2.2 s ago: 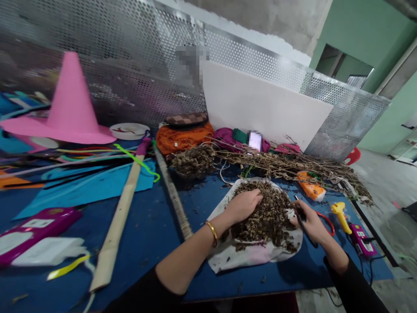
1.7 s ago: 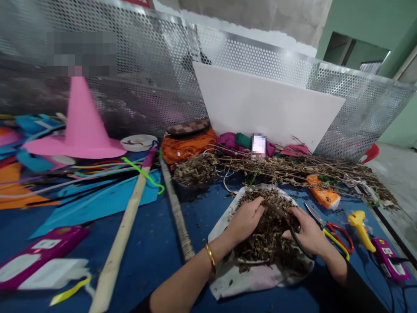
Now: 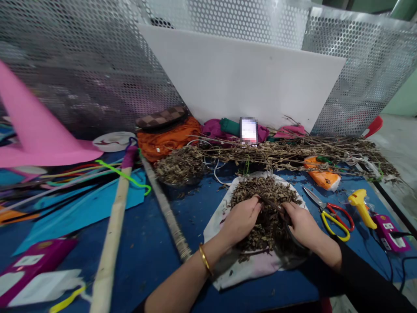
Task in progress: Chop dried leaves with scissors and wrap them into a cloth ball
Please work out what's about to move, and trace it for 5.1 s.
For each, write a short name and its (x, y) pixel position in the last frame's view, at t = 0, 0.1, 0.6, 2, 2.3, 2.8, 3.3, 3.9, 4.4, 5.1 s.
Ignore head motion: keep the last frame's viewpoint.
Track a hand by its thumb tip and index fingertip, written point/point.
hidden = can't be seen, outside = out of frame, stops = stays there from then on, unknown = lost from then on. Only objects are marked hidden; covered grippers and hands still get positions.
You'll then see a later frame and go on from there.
left hand: (259, 203)/(259, 211) (259, 203)/(259, 211) (260, 204)/(259, 213) (260, 203)/(258, 213) (261, 204)/(262, 212) (260, 202)/(260, 210) (261, 204)/(268, 205) (261, 202)/(262, 198) (262, 204)/(263, 213) (263, 205)/(263, 218)

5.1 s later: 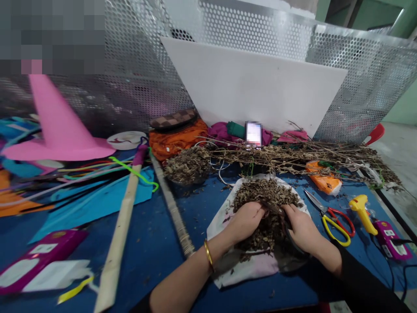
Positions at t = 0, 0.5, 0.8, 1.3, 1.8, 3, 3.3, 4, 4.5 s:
left hand: (265, 206)/(265, 219) (265, 204)/(263, 216) (267, 205)/(264, 217) (264, 201)/(262, 208) (264, 206)/(264, 213) (267, 210)/(266, 215) (268, 210)/(267, 217) (266, 206)/(259, 216) (265, 203)/(261, 213)

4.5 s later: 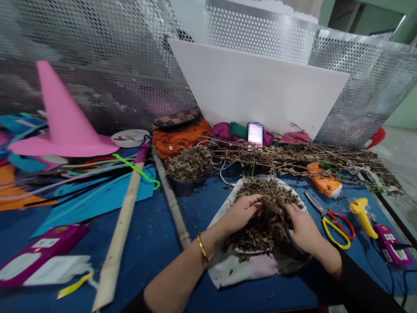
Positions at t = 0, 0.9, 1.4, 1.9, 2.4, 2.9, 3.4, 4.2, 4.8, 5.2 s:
left hand: (265, 204)/(261, 213) (267, 208)/(263, 217) (268, 212)/(260, 221) (265, 201)/(264, 205) (267, 208)/(265, 215) (264, 210)/(262, 216) (264, 211)/(263, 216) (268, 205)/(262, 216) (266, 205)/(266, 210) (266, 205)/(266, 209)

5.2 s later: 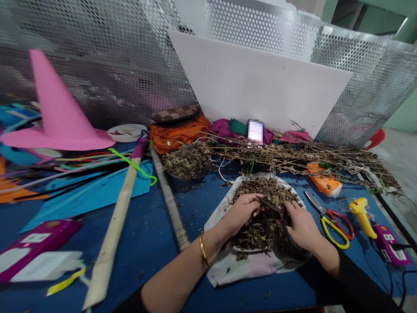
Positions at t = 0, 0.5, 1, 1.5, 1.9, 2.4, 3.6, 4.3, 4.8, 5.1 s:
left hand: (265, 203)/(265, 207) (267, 203)/(267, 204) (269, 204)/(272, 208) (271, 205)/(273, 210) (269, 202)/(269, 207) (268, 202)/(266, 211) (259, 188)/(259, 187) (267, 202)/(272, 205) (267, 205)/(268, 212) (267, 205)/(269, 211)
right hand: (281, 220)/(281, 205) (286, 220)/(282, 209) (286, 224)/(281, 211) (286, 224)/(281, 210) (286, 222)/(282, 215) (286, 222)/(281, 216) (280, 218)/(282, 206) (283, 222)/(281, 214) stops

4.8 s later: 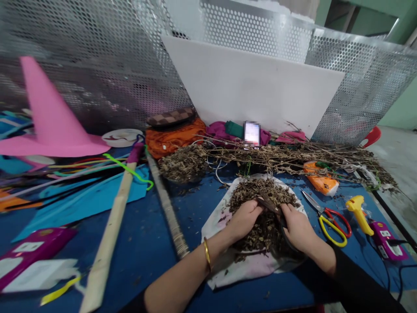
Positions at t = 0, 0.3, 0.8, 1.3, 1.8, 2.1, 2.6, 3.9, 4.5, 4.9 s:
left hand: (264, 206)/(266, 213) (264, 206)/(266, 211) (265, 201)/(269, 204) unknown

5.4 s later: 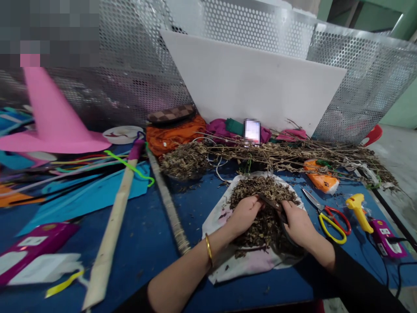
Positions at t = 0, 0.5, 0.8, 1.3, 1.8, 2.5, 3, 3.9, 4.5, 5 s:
left hand: (265, 199)/(262, 211) (265, 200)/(261, 212) (265, 200)/(262, 211) (265, 201)/(268, 204) (265, 199)/(262, 208) (267, 202)/(261, 214) (266, 199)/(262, 208) (265, 202)/(263, 207) (265, 203)/(265, 207) (264, 198)/(263, 202)

